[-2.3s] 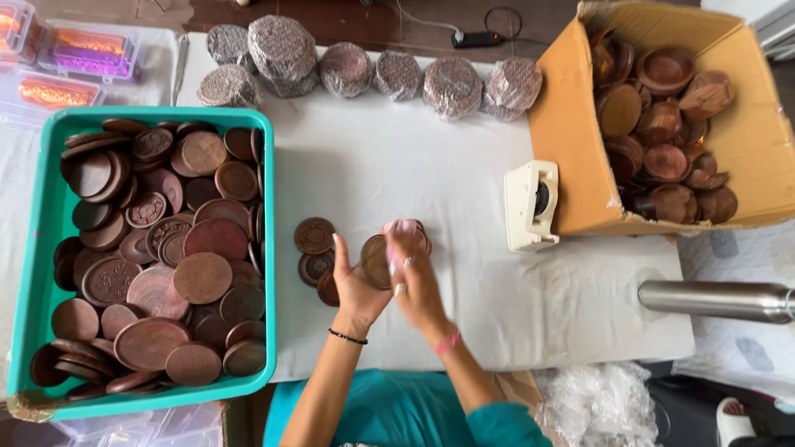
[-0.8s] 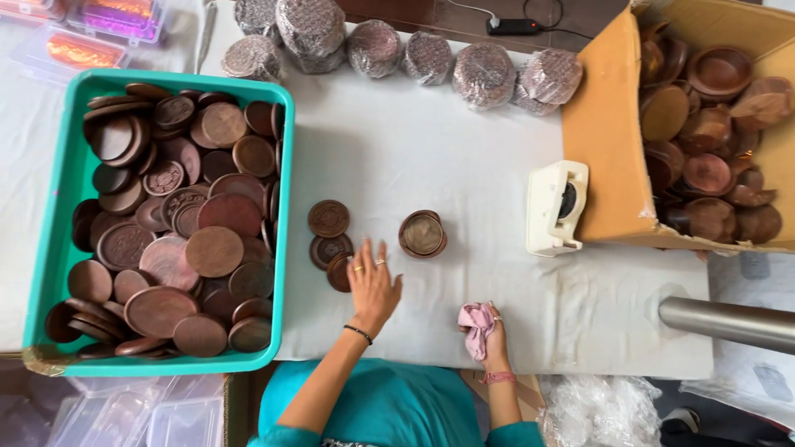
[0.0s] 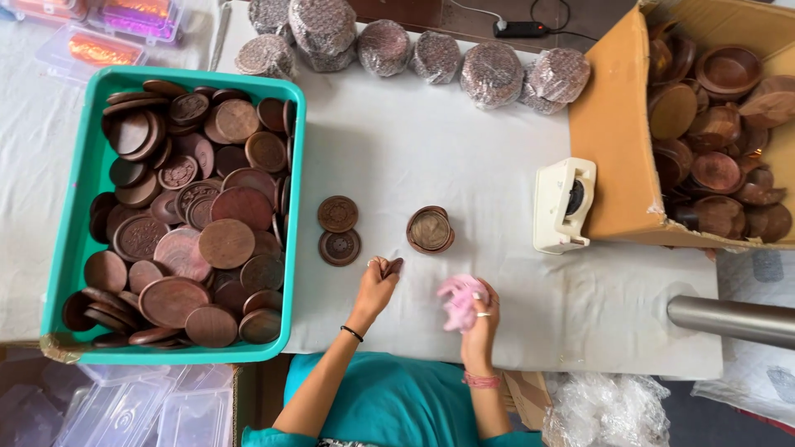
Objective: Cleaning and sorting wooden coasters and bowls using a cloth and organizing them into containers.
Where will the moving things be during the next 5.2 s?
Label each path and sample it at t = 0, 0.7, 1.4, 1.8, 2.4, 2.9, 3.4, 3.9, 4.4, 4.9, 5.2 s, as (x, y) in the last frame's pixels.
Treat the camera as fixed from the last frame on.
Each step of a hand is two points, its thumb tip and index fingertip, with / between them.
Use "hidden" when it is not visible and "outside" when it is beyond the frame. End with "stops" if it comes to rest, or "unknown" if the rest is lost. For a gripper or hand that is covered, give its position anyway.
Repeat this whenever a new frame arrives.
pink cloth: (460, 299) (398, 247) (448, 230) (439, 254) (409, 252) (415, 243) (417, 249) (415, 269) (428, 229) (415, 301) (453, 261)
reddish-brown wooden coaster: (390, 267) (416, 251) (421, 266) (434, 253) (423, 246) (416, 247) (409, 247) (402, 248) (406, 267) (409, 250) (441, 223)
left hand: (392, 274)/(384, 265) (355, 230)/(412, 227) (412, 248)/(427, 239) (411, 245)/(433, 230) (393, 246)/(422, 246) (402, 246)/(429, 245) (412, 250)/(442, 244) (375, 236)/(398, 246) (397, 241)/(424, 248) (394, 235)/(402, 220) (393, 244)/(390, 233)
right hand: (478, 294)/(475, 281) (400, 287)/(389, 249) (444, 238)/(444, 224) (439, 253)/(437, 236) (414, 302)/(395, 251) (415, 275)/(411, 241) (420, 250)/(413, 227) (404, 268)/(408, 253) (417, 268)/(411, 234) (422, 274)/(426, 261) (457, 237)/(463, 228)

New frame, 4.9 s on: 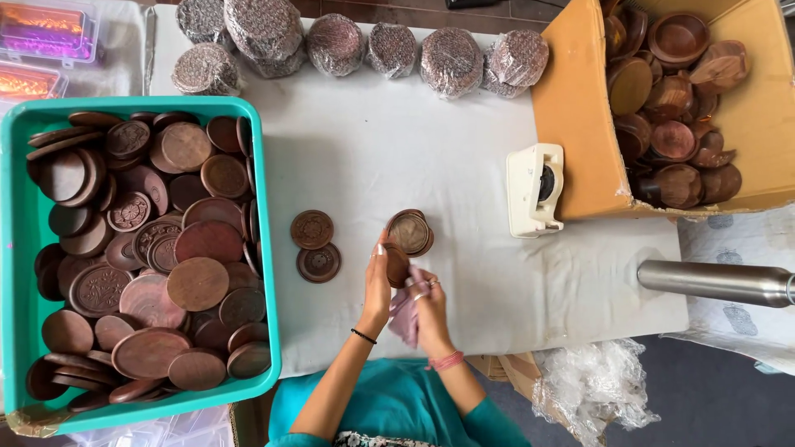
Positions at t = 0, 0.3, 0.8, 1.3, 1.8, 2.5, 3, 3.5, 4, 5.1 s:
pink cloth: (406, 310) (439, 264) (446, 280) (473, 322) (440, 308) (444, 315) (417, 306) (423, 308) (410, 294) (402, 302)
reddish-brown wooden coaster: (395, 264) (423, 230) (411, 232) stops
brown carved wooden coaster: (312, 230) (312, 230) (312, 230) (312, 230) (312, 230) (312, 230) (312, 230) (312, 230) (371, 265) hidden
dark carved wooden coaster: (318, 262) (318, 262) (318, 262) (324, 257) (328, 267) (323, 279) stops
left hand: (378, 249)/(384, 230) (378, 255)/(373, 242) (321, 275)/(306, 268) (344, 261)/(292, 237) (342, 247)/(306, 217) (347, 282)/(299, 255) (354, 287)/(324, 256) (354, 261)/(307, 235) (365, 256)/(357, 237) (375, 272)/(406, 254)
right hand: (410, 282)/(413, 268) (440, 239)/(446, 229) (448, 250)/(450, 244) (489, 314)/(493, 303) (463, 299)/(455, 288) (458, 311)/(444, 297) (431, 297)/(427, 281) (444, 294)/(430, 285) (417, 298)/(420, 275) (390, 328)/(385, 293)

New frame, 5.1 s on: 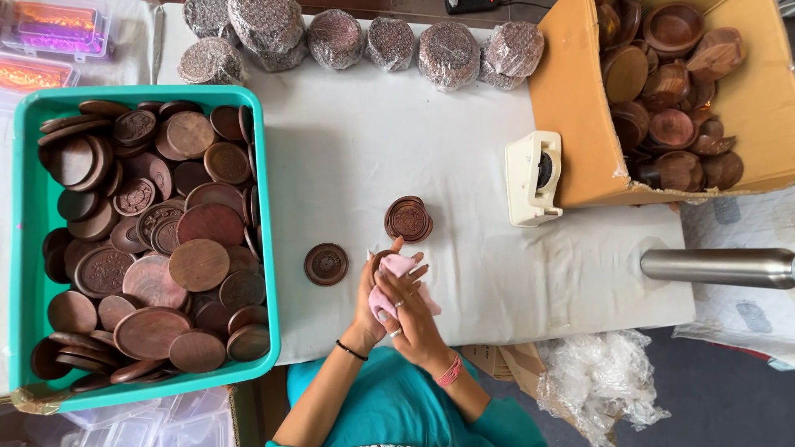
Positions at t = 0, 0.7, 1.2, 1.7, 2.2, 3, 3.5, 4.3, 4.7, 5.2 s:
pink cloth: (395, 283) (412, 286) (428, 309) (426, 299) (433, 258) (427, 276) (422, 290) (429, 258) (420, 243) (416, 273)
brown carved wooden coaster: hidden (388, 280) (373, 272) (407, 245) (397, 220) (404, 218) (406, 243) (405, 247) (404, 243) (403, 238)
stack of wooden coasters: (407, 222) (407, 222) (407, 222) (407, 222) (407, 222) (404, 222) (401, 241) (401, 247) (405, 271) (397, 238)
left hand: (369, 255)/(400, 239) (368, 258)/(402, 243) (344, 248)/(388, 238) (350, 255)/(382, 247) (347, 259)/(373, 252) (395, 223)/(383, 211) (403, 244)/(384, 229) (399, 245)/(385, 233) (421, 271)/(402, 243) (392, 241)/(379, 227)
right hand: (384, 309)/(378, 274) (422, 294)/(420, 259) (444, 291)/(432, 280) (424, 260)/(431, 249) (421, 225)/(426, 213) (424, 229)/(422, 228) (425, 253)/(424, 250) (433, 280)/(423, 262) (423, 253)/(419, 235) (427, 249)/(418, 240)

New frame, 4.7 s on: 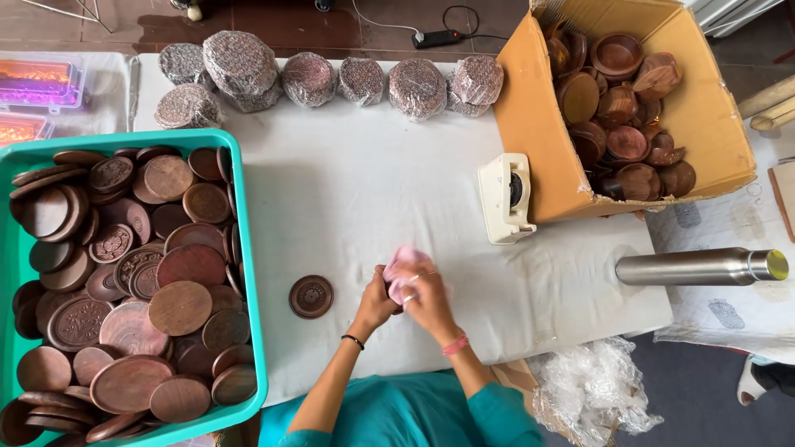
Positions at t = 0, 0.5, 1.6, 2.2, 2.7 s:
pink cloth: (405, 269) (404, 299) (394, 324) (515, 326) (523, 234)
brown carved wooden coaster: (390, 271) (388, 266) (398, 259) (439, 257) (439, 257)
stack of wooden coasters: (393, 298) (383, 266) (396, 263) (439, 262) (439, 262)
left hand: (409, 296)/(389, 269) (379, 268)/(366, 255) (387, 253)/(379, 252) (403, 277)/(388, 266) (380, 313)/(375, 304)
right hand: (409, 279)/(404, 262) (413, 274)/(404, 266) (400, 326)/(395, 303) (523, 334)/(530, 315) (528, 235)/(537, 226)

